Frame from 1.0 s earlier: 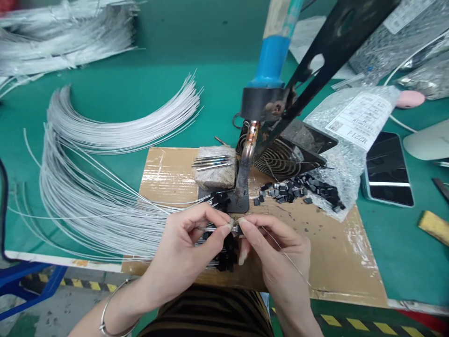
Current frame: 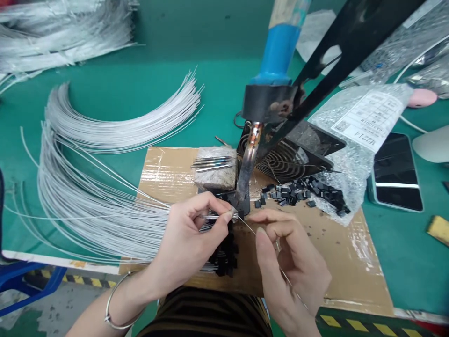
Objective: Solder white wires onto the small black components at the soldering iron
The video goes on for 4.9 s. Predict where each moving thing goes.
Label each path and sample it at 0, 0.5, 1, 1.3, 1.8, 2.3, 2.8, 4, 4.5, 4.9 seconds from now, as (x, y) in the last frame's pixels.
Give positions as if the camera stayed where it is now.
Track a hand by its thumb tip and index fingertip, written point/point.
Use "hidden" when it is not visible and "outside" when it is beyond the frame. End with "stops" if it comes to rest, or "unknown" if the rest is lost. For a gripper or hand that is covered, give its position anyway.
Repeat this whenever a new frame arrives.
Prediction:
small black component: (235, 215) (233, 205) (234, 205) (234, 206) (233, 206) (234, 207) stops
thin silver solder wire: (276, 262) (273, 253) (276, 254) (278, 255) (277, 259) (275, 261) (275, 265) (274, 266) stops
left hand: (231, 216)/(232, 226) (231, 205)/(232, 212) (231, 205)/(234, 212) (231, 206)/(231, 214) (230, 206)/(230, 212) (229, 206)/(230, 215) (230, 208)/(231, 218) stops
right hand: (260, 233)/(261, 250) (253, 226)/(258, 242) (253, 227)/(259, 244) (254, 226)/(259, 246) (251, 225)/(257, 242) (249, 225)/(253, 243) (249, 225)/(252, 242) (247, 225)/(249, 238) (245, 224)/(249, 235) (245, 222)/(248, 232)

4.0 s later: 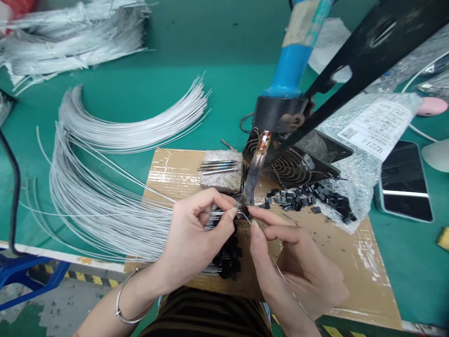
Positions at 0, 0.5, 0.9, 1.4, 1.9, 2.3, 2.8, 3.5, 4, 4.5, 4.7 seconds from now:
pair of white wires: (145, 187) (144, 188) (144, 188) (144, 188) (143, 189) (144, 189) (145, 201) hidden hidden hidden hidden
small black component: (240, 213) (240, 214) (241, 213) (241, 213) (241, 215) (241, 215) (220, 207) hidden hidden hidden hidden
thin silver solder wire: (279, 271) (279, 272) (278, 272) (278, 272) (278, 272) (278, 272) (332, 276) (346, 273) (345, 274) (343, 276) (345, 278)
pair of white wires: hidden hidden hidden hidden hidden hidden hidden hidden (120, 148) (127, 160) (132, 160)
left hand: (236, 212)/(237, 221) (236, 213)/(239, 221) (236, 214)/(239, 222) (233, 214)/(236, 223) (235, 213)/(239, 223) (234, 214)/(239, 223) (209, 220)/(221, 221) (181, 139)/(188, 142) (159, 122)/(162, 122) (181, 144)/(186, 149) (190, 141)/(193, 146)
right hand: (252, 229)/(255, 241) (251, 228)/(254, 238) (251, 226)/(254, 235) (250, 226)/(253, 233) (251, 224)/(253, 230) (250, 226)/(252, 233) (303, 229)/(309, 241) (318, 228)/(325, 239) (319, 229)/(323, 239) (321, 233)/(320, 240) (315, 232)/(320, 239)

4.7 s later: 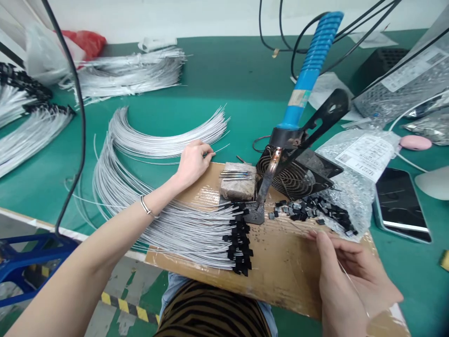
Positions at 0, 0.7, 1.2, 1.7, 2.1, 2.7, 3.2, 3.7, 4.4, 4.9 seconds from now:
thin silver solder wire: (346, 273) (377, 296) (305, 285) (282, 278) (298, 243) (288, 256) (293, 254) (292, 252) (296, 258) (288, 256)
pair of white wires: (165, 164) (155, 154) (174, 197) (176, 193) (178, 191) stops
left hand: (212, 154)/(214, 158) (207, 158)/(203, 162) (232, 235)/(223, 244) (246, 241)/(243, 253) (243, 225)/(239, 233) (248, 224)/(241, 234) (247, 228)/(241, 239) (246, 228)/(241, 239) (244, 226)/(244, 238) (241, 222)/(242, 232)
right hand: (318, 231)/(324, 243) (366, 247)/(346, 253) (265, 242)/(253, 258) (251, 246)/(250, 258) (316, 233)/(272, 225) (252, 229)/(248, 227) (255, 228)/(251, 236) (256, 228)/(251, 234) (257, 224)/(250, 230) (250, 226)/(246, 227)

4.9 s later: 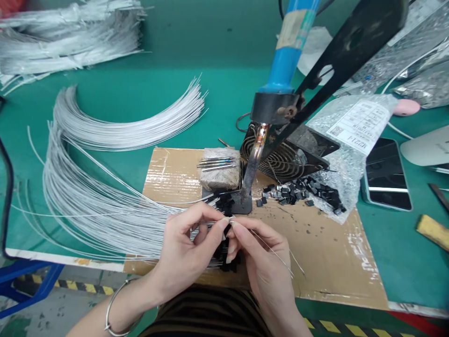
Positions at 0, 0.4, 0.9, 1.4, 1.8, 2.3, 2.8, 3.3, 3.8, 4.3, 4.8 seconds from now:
thin silver solder wire: (278, 256) (278, 255) (286, 250) (289, 254) (285, 260) (298, 263) (304, 262) (299, 249) (286, 255) (284, 259) (282, 251)
pair of white wires: (142, 193) (141, 191) (142, 189) (142, 189) (142, 191) (142, 193) (141, 193) (143, 193) (145, 190) (145, 190) (147, 185)
small black component: (260, 203) (260, 203) (260, 203) (260, 203) (260, 203) (260, 203) (265, 200) (251, 219) (236, 224) (236, 223) (238, 211)
left hand: (224, 221)/(225, 231) (224, 222)/(227, 233) (225, 226)/(227, 239) (226, 223)/(230, 236) (225, 222)/(228, 235) (224, 219)/(225, 225) (224, 219)/(224, 226) (224, 219)/(223, 227) (232, 224)/(231, 234) (231, 223)/(232, 233) (237, 212)/(236, 219)
right hand: (233, 225)/(230, 226) (236, 224)/(232, 227) (240, 227)/(237, 239) (240, 225)/(234, 231) (239, 224)/(235, 231) (261, 209)/(260, 203) (268, 207)/(264, 209) (254, 215)/(252, 215) (240, 220)/(239, 221) (244, 222)/(239, 221) (272, 226)/(269, 244)

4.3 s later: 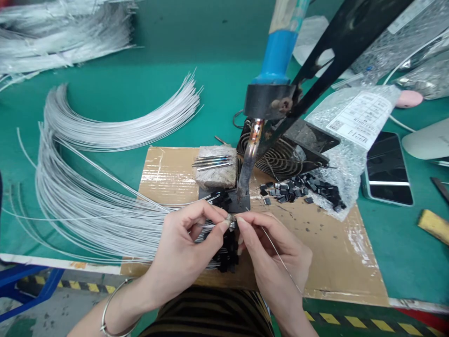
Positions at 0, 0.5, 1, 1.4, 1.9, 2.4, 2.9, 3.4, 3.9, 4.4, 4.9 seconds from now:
thin silver solder wire: (282, 260) (280, 252) (275, 254) (278, 250) (280, 252) (279, 252) (278, 254) stops
pair of white wires: (136, 193) (139, 187) (141, 183) (141, 181) (140, 180) (140, 181) stops
small black component: (232, 224) (234, 211) (235, 203) (235, 199) (235, 200) (235, 201) (235, 202) stops
left hand: (228, 224)/(228, 235) (233, 213)/(233, 220) (232, 205)/(230, 212) (234, 202)/(234, 208) (235, 201)/(234, 208) (235, 201)/(235, 208) (233, 203)/(235, 210) stops
right hand: (241, 223)/(235, 222) (270, 226)/(267, 245) (254, 227)/(260, 243) (255, 223)/(263, 240) (257, 223)/(263, 242) (255, 223)/(263, 240) (254, 224)/(259, 238) (253, 223)/(258, 239) stops

